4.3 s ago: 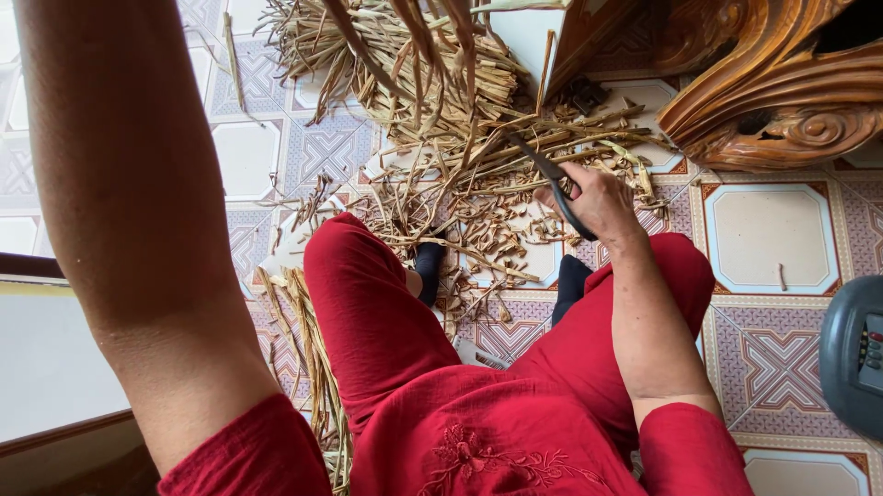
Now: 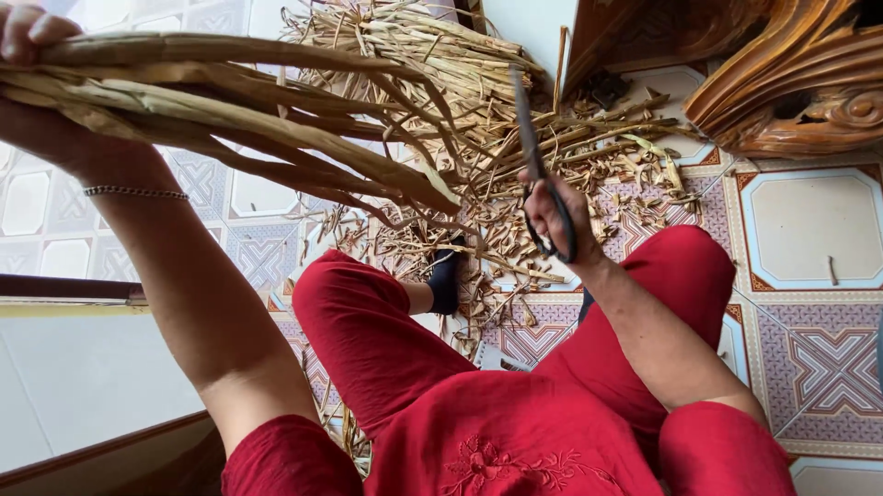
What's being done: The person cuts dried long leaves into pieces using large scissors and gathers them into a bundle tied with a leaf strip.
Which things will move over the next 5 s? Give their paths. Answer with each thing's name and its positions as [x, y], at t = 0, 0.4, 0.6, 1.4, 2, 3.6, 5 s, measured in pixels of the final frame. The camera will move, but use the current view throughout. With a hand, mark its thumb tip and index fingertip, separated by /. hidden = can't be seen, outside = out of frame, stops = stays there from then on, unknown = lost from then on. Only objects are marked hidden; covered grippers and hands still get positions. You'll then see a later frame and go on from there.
large black-handled scissors: [538, 176] [511, 226] [508, 225] [507, 224] [515, 231] [520, 220] [540, 205]
bundle of dried long leaves: [193, 99] [224, 109] [238, 116] [233, 119] [226, 115] [229, 142] hidden
left hand: outside/[10, 68] outside/[28, 60] [0, 39]/[59, 63] [22, 62]/[60, 49] [15, 58]/[56, 47] outside/[32, 117] unknown
right hand: [542, 187]/[520, 177] [507, 247]/[499, 202] [503, 243]/[494, 205] [505, 246]/[495, 206] [508, 253]/[501, 210] [538, 201]/[502, 224] [540, 213]/[516, 212]

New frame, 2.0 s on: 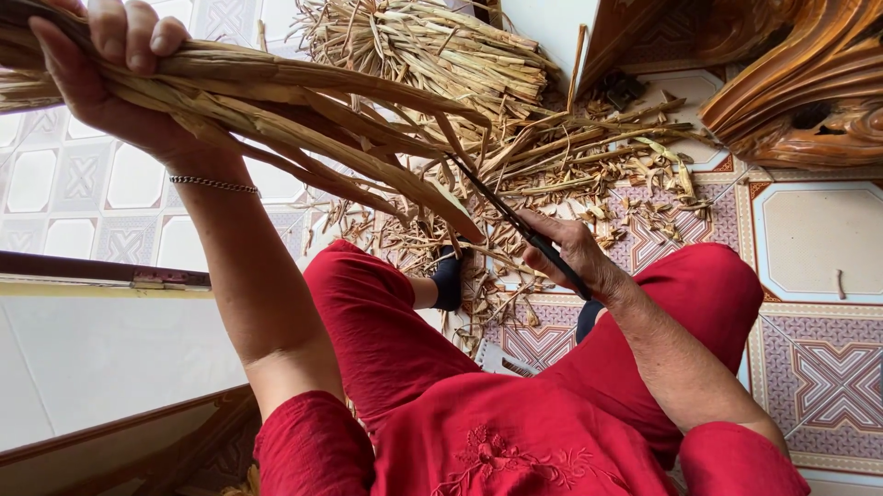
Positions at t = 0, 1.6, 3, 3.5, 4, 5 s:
large black-handled scissors: [527, 231] [531, 219] [554, 205] [525, 217] [589, 181] [519, 230]
bundle of dried long leaves: [241, 99] [244, 127] hidden [265, 87] [245, 94] [337, 164]
left hand: [31, 31]/[73, 22] [6, 70]/[47, 93] unknown
right hand: [519, 253]/[514, 209] [551, 202]/[512, 223] [553, 214]/[528, 212] [525, 211]/[508, 219] [584, 188]/[562, 191] [516, 245]/[504, 225]

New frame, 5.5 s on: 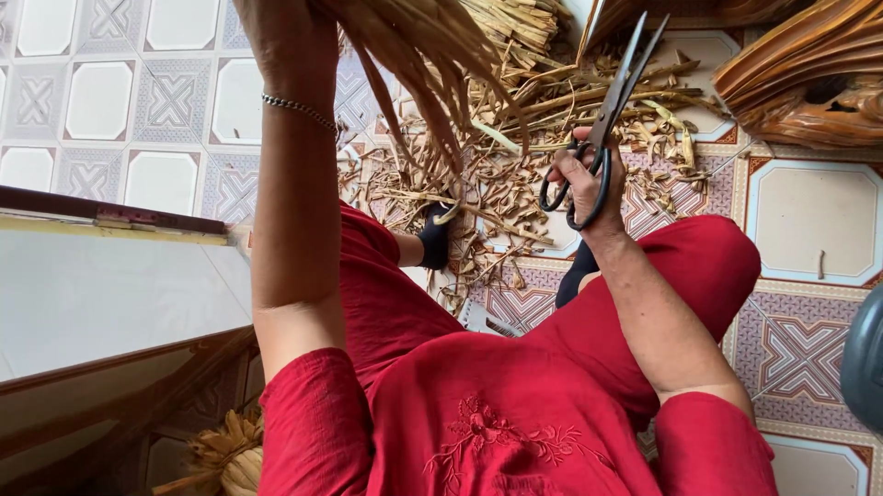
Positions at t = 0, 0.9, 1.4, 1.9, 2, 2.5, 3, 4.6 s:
large black-handled scissors: [599, 138] [586, 119] [704, 112] [768, 129] [759, 127] [647, 151] [586, 192] [662, 116]
bundle of dried long leaves: [341, 72] [362, 43] [309, 29] [510, 174] [530, 200] [466, 123] [411, 93] hidden
right hand: [562, 153]/[576, 135] [550, 151]/[564, 118] [656, 120]/[685, 95] [719, 106]/[751, 95] [703, 108]/[733, 97] [612, 172]/[624, 148] [567, 204]/[577, 185] [628, 112]/[637, 103]

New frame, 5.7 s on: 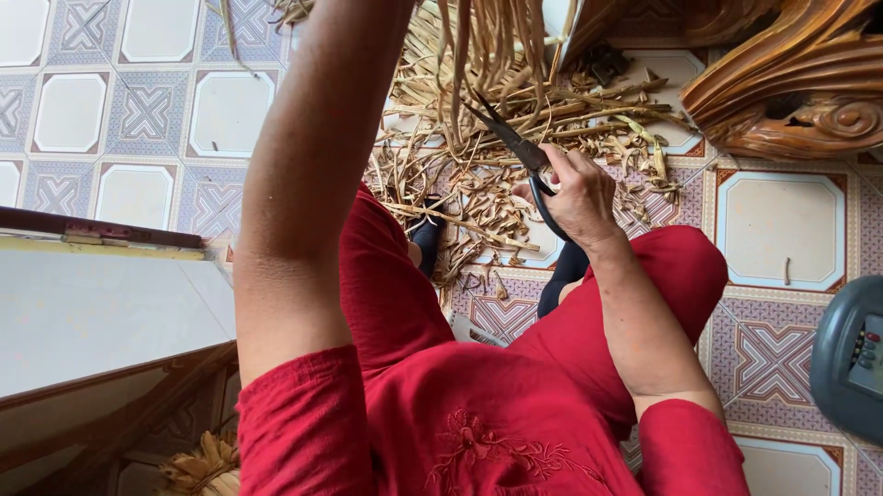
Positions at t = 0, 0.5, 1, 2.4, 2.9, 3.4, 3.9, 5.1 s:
large black-handled scissors: [531, 161] [518, 170] [523, 156] [587, 132] [526, 143] [497, 171] [472, 176] [470, 180]
bundle of dried long leaves: hidden hidden [505, 43] [344, 100] [167, 427] [324, 315] [327, 310] [321, 303]
right hand: [512, 192]/[540, 152] [502, 199]/[528, 159] [506, 186]/[537, 145] [570, 137]/[570, 138] [513, 156]/[524, 161] [488, 186]/[497, 179] [469, 189]/[475, 182] [462, 200]/[473, 187]

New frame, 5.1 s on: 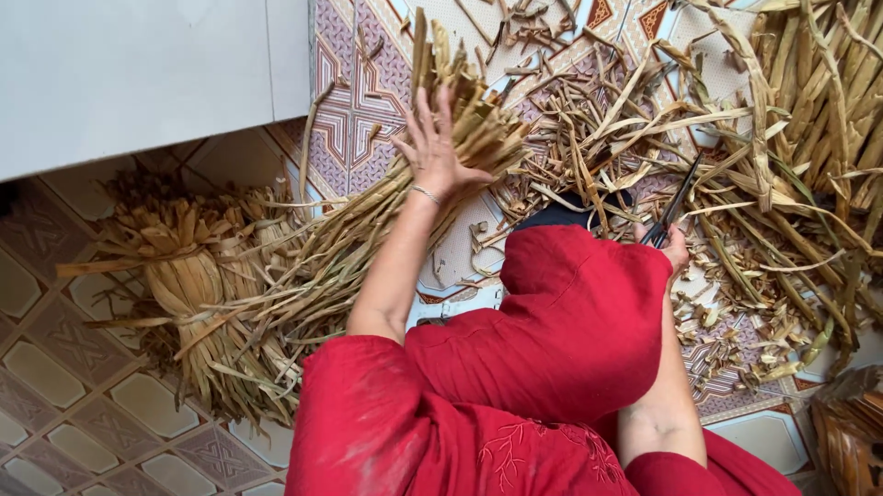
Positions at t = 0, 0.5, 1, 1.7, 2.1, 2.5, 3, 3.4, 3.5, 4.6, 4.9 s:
large black-handled scissors: [666, 218] [662, 210] [666, 207] [667, 203] [666, 222] [683, 290] [754, 367] [793, 438] [765, 397] [701, 492] [701, 492]
bundle of dried long leaves: [407, 193] [407, 188] [411, 156] [415, 164] [412, 142] [390, 155] [436, 265] [616, 395] [608, 407] [614, 437] outside
left hand: [494, 183]/[439, 87] [475, 178]/[480, 118] [455, 153]/[402, 70] [468, 161]/[426, 92] [445, 141]/[409, 73] [414, 154]/[397, 80] [458, 283]/[477, 218] [580, 419]/[633, 408] [567, 420]/[623, 413] [590, 443]/[650, 438] outside
right hand: [635, 226]/[658, 222] [628, 227]/[658, 220] [629, 229]/[656, 222] [653, 222]/[647, 220] [677, 231]/[662, 222] [659, 283]/[683, 279] [727, 345]/[747, 342] [755, 425]/[798, 422] [729, 393]/[771, 402] outside/[833, 457] outside

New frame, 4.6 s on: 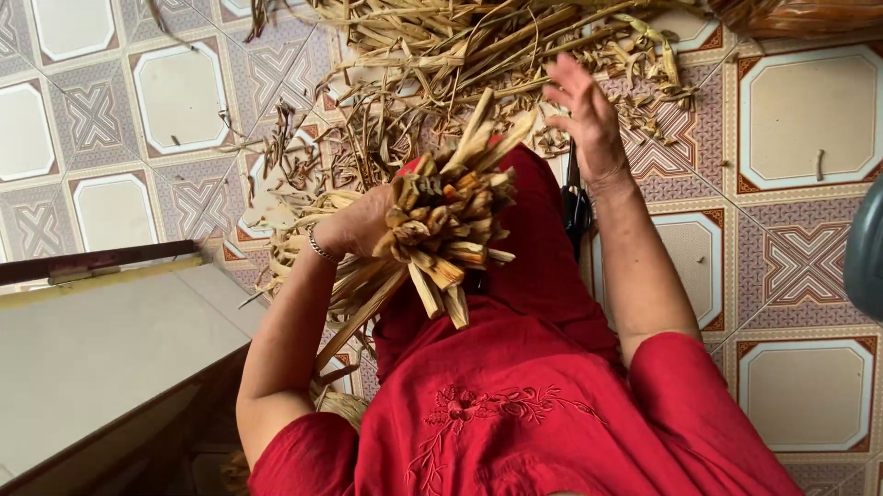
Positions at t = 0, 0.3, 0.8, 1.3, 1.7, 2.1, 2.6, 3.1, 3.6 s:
bundle of dried long leaves: [421, 227] [422, 232] [415, 228] [418, 226] [415, 223] [413, 220] [416, 233] [401, 232] [409, 237]
single dried leaf strip: hidden hidden hidden hidden hidden [494, 227] [480, 227] [592, 233] [588, 221]
left hand: [421, 247]/[439, 203] [436, 258]/[446, 145] [432, 248]/[454, 128] [445, 251]/[462, 137] [444, 246]/[444, 121] [449, 227]/[432, 127] [457, 237]/[438, 128] [471, 226]/[442, 137] [480, 258]/[479, 177]
right hand: [591, 93]/[565, 65] [525, 97]/[489, 78] [508, 124]/[496, 130] [555, 100]/[506, 107] [529, 116]/[507, 103] [530, 236]/[528, 228] [514, 238]/[507, 231] [652, 194]/[624, 185] [594, 133]/[583, 109]

